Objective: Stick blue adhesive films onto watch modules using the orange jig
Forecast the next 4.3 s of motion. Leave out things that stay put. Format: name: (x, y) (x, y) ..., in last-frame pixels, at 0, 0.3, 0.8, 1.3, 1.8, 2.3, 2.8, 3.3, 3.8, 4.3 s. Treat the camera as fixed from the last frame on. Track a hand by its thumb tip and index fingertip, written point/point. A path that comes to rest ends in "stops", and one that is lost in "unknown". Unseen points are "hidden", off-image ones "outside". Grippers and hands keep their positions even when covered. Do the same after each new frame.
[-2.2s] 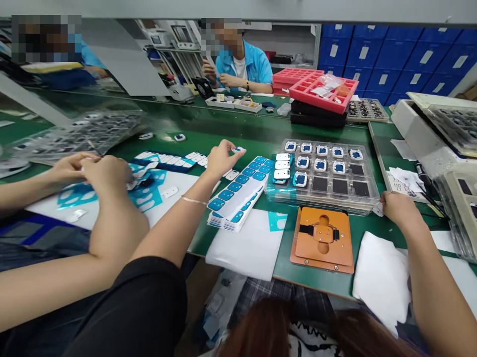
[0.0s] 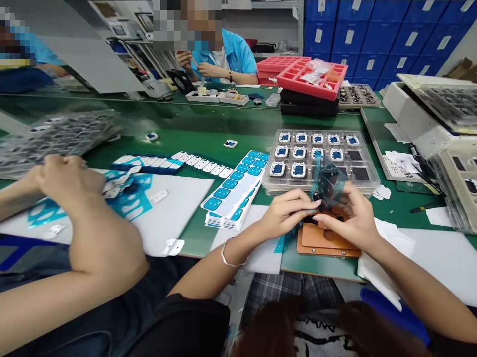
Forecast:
white and blue watch module: (337, 155) (337, 155) (337, 155) (337, 155) (337, 155) (337, 155) (341, 159) (333, 211) (339, 203) (341, 204)
translucent blue carrier sheet: (326, 180) (315, 180) (298, 154) (246, 201) (248, 194) stops
black adhesive film with white backing: (324, 193) (318, 192) (337, 188) (328, 219) stops
black adhesive film with white backing: (327, 179) (315, 177) (299, 152) (249, 181) stops
left hand: (312, 211)/(327, 205) (309, 207)/(322, 205) (283, 184)/(288, 167) (238, 178)/(236, 166) (313, 224)/(314, 218) (321, 237)/(321, 228) (317, 234)/(322, 211) (318, 236)/(324, 213) (315, 234)/(318, 213) (309, 232)/(319, 220)
right hand: (315, 215)/(326, 194) (322, 207)/(328, 190) (341, 192)/(344, 174) (333, 215)/(336, 216) (331, 215)/(333, 216) (342, 169)/(337, 162) (345, 159)/(344, 157) (332, 204)/(329, 205) (336, 206)/(336, 202) (336, 209)/(339, 208)

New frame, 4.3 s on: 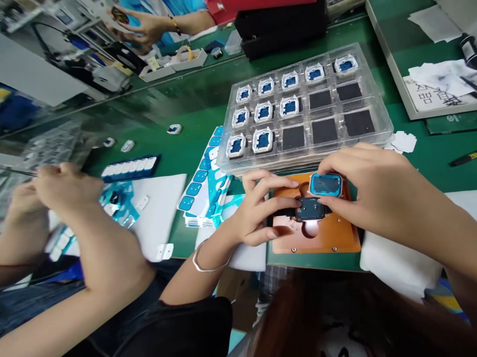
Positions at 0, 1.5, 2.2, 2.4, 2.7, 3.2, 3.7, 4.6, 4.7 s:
white and blue watch module: (326, 184) (303, 209) (304, 209) (303, 210) (302, 211) (292, 219) (287, 227) (276, 242) (274, 243)
black adhesive film with white backing: (310, 209) hidden hidden hidden hidden hidden hidden (273, 244) (271, 245)
left hand: (275, 238)/(302, 206) (286, 234)/(288, 193) (286, 234)/(288, 192) (287, 233)/(288, 192) (277, 237)/(291, 192) unknown
right hand: (320, 192)/(326, 190) (314, 220)/(310, 202) (312, 215)/(311, 204) (312, 215)/(309, 205) (307, 217)/(301, 206) (272, 248)/(253, 193) (263, 238)/(243, 199) (262, 258)/(278, 225) (262, 253)/(277, 225)

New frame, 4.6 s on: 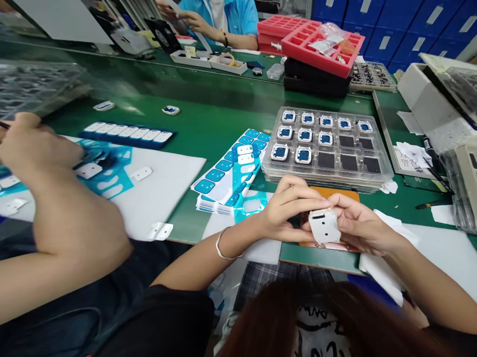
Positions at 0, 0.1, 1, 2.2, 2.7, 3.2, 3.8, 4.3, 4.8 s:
white and blue watch module: (324, 225) (323, 225) (323, 228) (318, 225) (321, 230) (317, 220) (311, 209) stops
black adhesive film with white backing: (324, 225) (323, 225) (321, 229) (316, 225) (319, 231) (363, 206) (389, 192) (388, 187) (388, 192)
left hand: (326, 249)/(330, 209) (326, 254)/(331, 209) (322, 256)/(338, 218) (324, 260)/(333, 210) (327, 258)/(331, 217) (317, 256)/(332, 201) (307, 255)/(322, 191) (306, 259)/(323, 192) (310, 258)/(326, 193)
right hand: (337, 223)/(327, 214) (335, 222)/(327, 214) (332, 230)/(331, 215) (326, 228)/(321, 217) (324, 225)/(329, 230) (385, 195)/(393, 198) (391, 193)/(393, 190) (395, 191)/(393, 186) (395, 188)/(390, 187)

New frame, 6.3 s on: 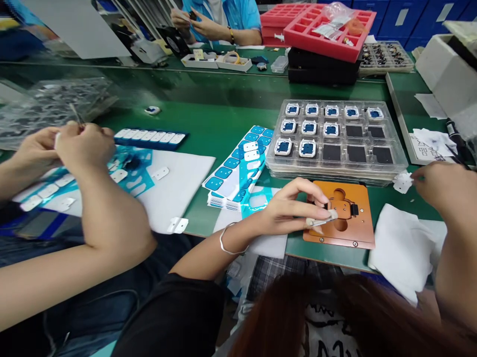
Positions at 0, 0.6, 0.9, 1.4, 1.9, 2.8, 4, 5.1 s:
white and blue watch module: (322, 218) (324, 232) (324, 234) (324, 232) (325, 230) (232, 97) (218, 111) (218, 111)
translucent blue carrier sheet: (252, 176) (252, 176) (252, 176) (252, 176) (252, 176) (252, 176) (252, 184) (315, 176)
black adhesive film with white backing: (251, 155) (251, 155) (251, 155) (251, 155) (251, 155) (251, 155) (250, 159) (324, 174)
left hand: (321, 227)/(333, 222) (322, 269)/(335, 214) (321, 275)/(337, 213) (323, 273)/(337, 217) (321, 274)/(336, 214) (251, 114)/(237, 108) (256, 154)/(243, 144) (342, 209)/(330, 198)
right hand: (414, 178)/(411, 179) (330, 243)/(333, 232) (329, 239)/(337, 235) (332, 224)/(337, 233) (332, 227)/(334, 232) (340, 220)/(339, 234) (345, 224)/(344, 232) (336, 209)/(328, 194)

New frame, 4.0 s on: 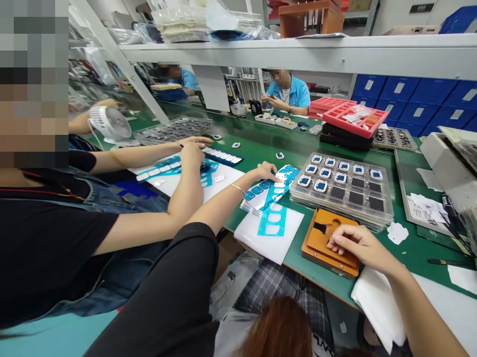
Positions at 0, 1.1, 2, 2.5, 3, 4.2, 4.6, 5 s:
translucent blue carrier sheet: (275, 202) (320, 201) (329, 214) (324, 197) (280, 191) (277, 194) stops
black adhesive film with white backing: (279, 185) (325, 200) (339, 218) (351, 213) (336, 225) (331, 232) stops
left hand: (283, 183)/(276, 175) (333, 227)/(328, 221) (332, 230)/(334, 226) (314, 206)/(318, 197) (277, 179)/(277, 174) (326, 236)/(327, 228) (325, 238)/(324, 228) (323, 243)/(325, 226)
right hand: (332, 236)/(333, 249) (330, 229)/(326, 215) (342, 222)/(345, 210) (361, 213)/(359, 210) (349, 224)/(333, 225) (333, 241)/(332, 241) (334, 239)/(335, 244) (334, 241)/(333, 239)

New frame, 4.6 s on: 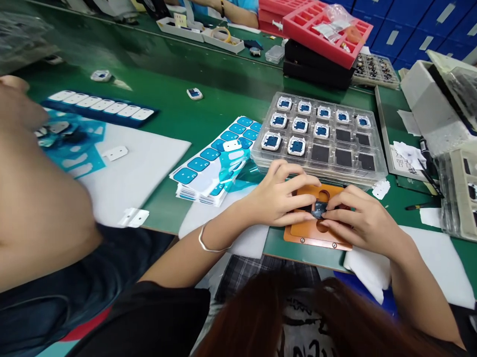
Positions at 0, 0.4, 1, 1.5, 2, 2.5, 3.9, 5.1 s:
white and blue watch module: (297, 146) (297, 146) (297, 146) (297, 146) (297, 152) (347, 210) (325, 210) hidden
left hand: (313, 220)/(309, 204) (311, 227)/(310, 203) (317, 225)/(315, 204) (314, 221)/(313, 211) (315, 243)/(323, 222) (315, 245)/(324, 221) (308, 198)/(312, 196) (288, 184)/(299, 189)
right hand: (325, 222)/(325, 224) (325, 222)/(323, 219) (338, 197)/(338, 191) (306, 168)/(296, 160) (293, 163)/(293, 158) (344, 198)/(335, 197) (322, 222)/(321, 209) (276, 240)/(266, 191)

